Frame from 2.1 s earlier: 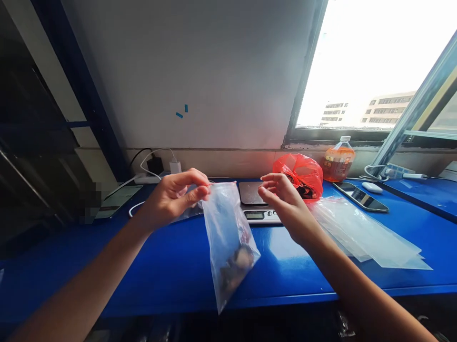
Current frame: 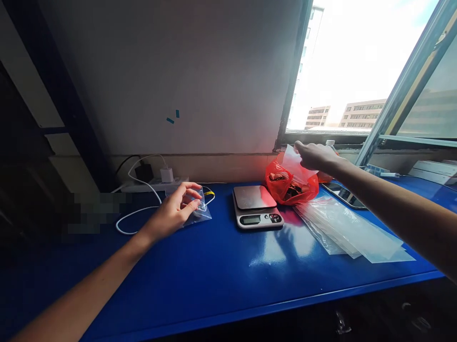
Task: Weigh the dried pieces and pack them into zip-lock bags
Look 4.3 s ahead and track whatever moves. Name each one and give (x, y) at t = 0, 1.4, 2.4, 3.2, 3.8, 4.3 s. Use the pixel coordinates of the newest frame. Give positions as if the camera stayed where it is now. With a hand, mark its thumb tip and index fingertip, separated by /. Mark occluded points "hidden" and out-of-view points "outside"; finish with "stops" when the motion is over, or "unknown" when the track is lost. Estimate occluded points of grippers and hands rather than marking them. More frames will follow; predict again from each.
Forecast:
clear zip-lock bag: (297, 164) (233, 290) (227, 268) (227, 278) (221, 272) (221, 289)
left hand: (203, 200)/(202, 190) (229, 234)/(222, 242) (209, 216)/(199, 226) (210, 224)/(194, 238) (208, 219)/(200, 234) (219, 233)/(214, 247)
right hand: (305, 160)/(297, 150) (232, 232)/(238, 241) (243, 215)/(249, 235) (237, 229)/(248, 241) (235, 228)/(243, 240) (230, 240)/(248, 247)

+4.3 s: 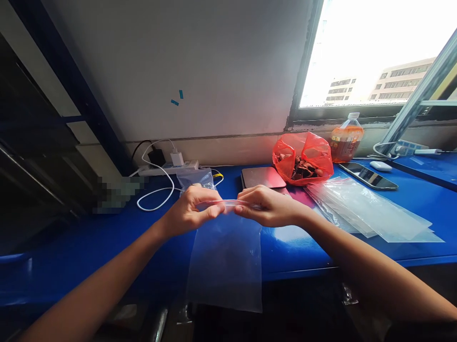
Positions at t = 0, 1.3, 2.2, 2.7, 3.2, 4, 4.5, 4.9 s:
clear zip-lock bag: (226, 256) (225, 246) (229, 218) (255, 179) (395, 191) hidden hidden hidden
clear zip-lock bag: (196, 178) (196, 178) (196, 178) (196, 178) (196, 190) (225, 202) (231, 212) (232, 217)
left hand: (224, 209)/(220, 221) (228, 198)/(229, 205) (200, 179)/(203, 186) (199, 180)/(199, 180) (202, 191)/(192, 176) (208, 200)/(229, 181) (212, 204)/(239, 194) (214, 203)/(237, 190)
right hand: (233, 214)/(253, 222) (238, 200)/(237, 180) (253, 182)/(259, 164) (328, 170)/(329, 154) (404, 158)/(396, 152) (247, 196)/(242, 198) (250, 202)/(245, 203) (248, 207)/(247, 197)

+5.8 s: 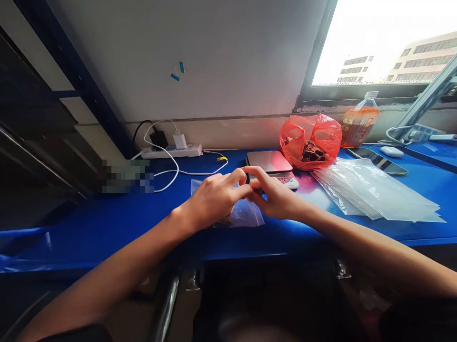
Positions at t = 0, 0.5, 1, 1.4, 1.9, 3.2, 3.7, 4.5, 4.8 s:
clear zip-lock bag: (236, 207) (240, 206) (231, 192) (211, 171) (252, 152) (312, 118) (314, 112) (322, 100) (333, 80)
left hand: (239, 192)/(248, 193) (237, 191)/(241, 193) (248, 230)/(262, 183) (226, 178)/(208, 153) (228, 176)/(224, 175) (239, 181)/(244, 171) (236, 181)/(244, 176) stops
right hand: (249, 198)/(239, 179) (251, 193)/(245, 193) (244, 216)/(241, 171) (253, 174)/(248, 172) (286, 165)/(283, 159) (322, 107)/(324, 113) (327, 100)/(331, 101) (346, 79)/(343, 82) (363, 59)/(358, 63)

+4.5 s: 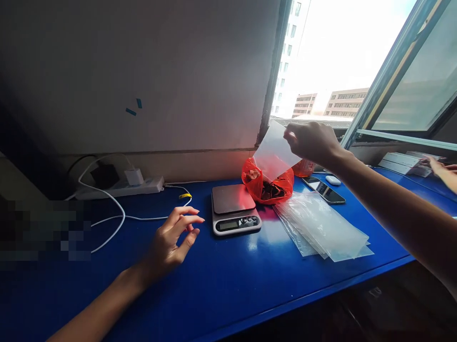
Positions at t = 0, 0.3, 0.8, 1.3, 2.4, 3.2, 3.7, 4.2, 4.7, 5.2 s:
clear zip-lock bag: (275, 152) (279, 139) (211, 217) (199, 247) (229, 306) (237, 324) (228, 328) (198, 282) (199, 251) (209, 257)
left hand: (196, 230)/(203, 225) (197, 233)/(205, 228) (188, 212)/(187, 223) (193, 225)/(182, 242) (205, 244)/(203, 254) (216, 251)/(213, 258) (211, 248)/(212, 252) (187, 224)/(186, 228) (166, 216)/(164, 218) (175, 218)/(171, 231)
right hand: (291, 135)/(290, 134) (300, 125)/(298, 125) (238, 229)/(232, 236) (232, 217)/(231, 207) (228, 245)/(218, 228) (224, 250)/(210, 241) (225, 246)/(214, 229) (231, 231)/(223, 215) (234, 230)/(233, 214) (226, 252)/(221, 245)

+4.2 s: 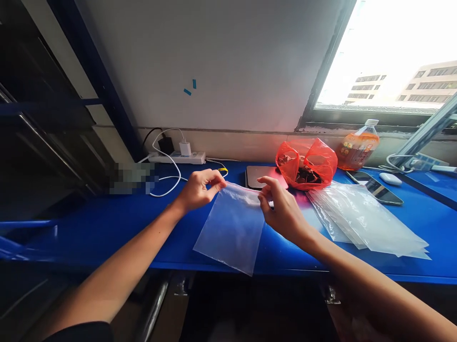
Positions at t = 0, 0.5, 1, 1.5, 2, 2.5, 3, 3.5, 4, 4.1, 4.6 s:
clear zip-lock bag: (232, 228) (234, 207) (243, 211) (372, 214) hidden hidden hidden hidden hidden hidden hidden
red plastic bag of dried pieces: (306, 164) (306, 164) (306, 164) (306, 164) (303, 166) (314, 143) (321, 158) stops
round tan dried piece: hidden hidden hidden hidden hidden hidden hidden hidden hidden (326, 125) (282, 160)
left hand: (226, 185)/(225, 188) (212, 175)/(210, 177) (219, 177)/(215, 186) (234, 196)/(236, 194) (298, 174)/(295, 161) (306, 107)/(313, 104) (296, 148)/(302, 150) (283, 158)/(286, 157) (218, 184)/(221, 186) (215, 188)/(217, 189) (237, 191)/(237, 184)
right hand: (262, 198)/(257, 183) (265, 196)/(266, 183) (258, 209)/(253, 205) (392, 207)/(395, 195) (307, 166)/(309, 153) (356, 106)/(359, 88) (349, 150)/(343, 139) unknown

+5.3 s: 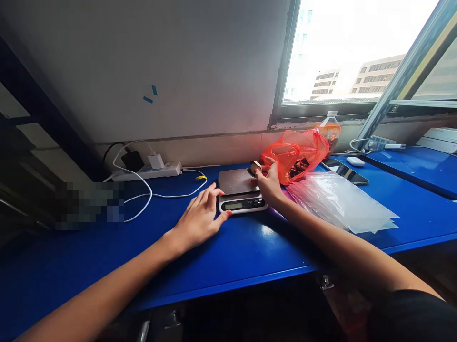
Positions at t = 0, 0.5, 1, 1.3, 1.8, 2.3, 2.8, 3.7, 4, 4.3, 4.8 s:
digital kitchen scale: (241, 190) (230, 193) (225, 197) stops
round tan dried piece: (255, 168) (250, 168) (235, 185) (216, 194) (211, 193) (216, 191) (217, 196) (214, 206) stops
left hand: (230, 212)/(225, 194) (232, 219)/(239, 210) (227, 201)/(229, 186) (223, 193)/(220, 184) (206, 181)/(217, 187) (209, 192)/(215, 178) (226, 210)/(216, 184) (225, 210)/(225, 188) (224, 212)/(225, 192) stops
right hand: (256, 168)/(264, 159) (250, 169)/(255, 164) (236, 192)/(233, 181) (224, 203)/(220, 191) (224, 201)/(222, 192) (231, 201)/(229, 200) (227, 199)/(227, 198) (224, 208)/(226, 204) (224, 212)/(227, 209) (224, 214)/(229, 211) (226, 215)/(231, 214)

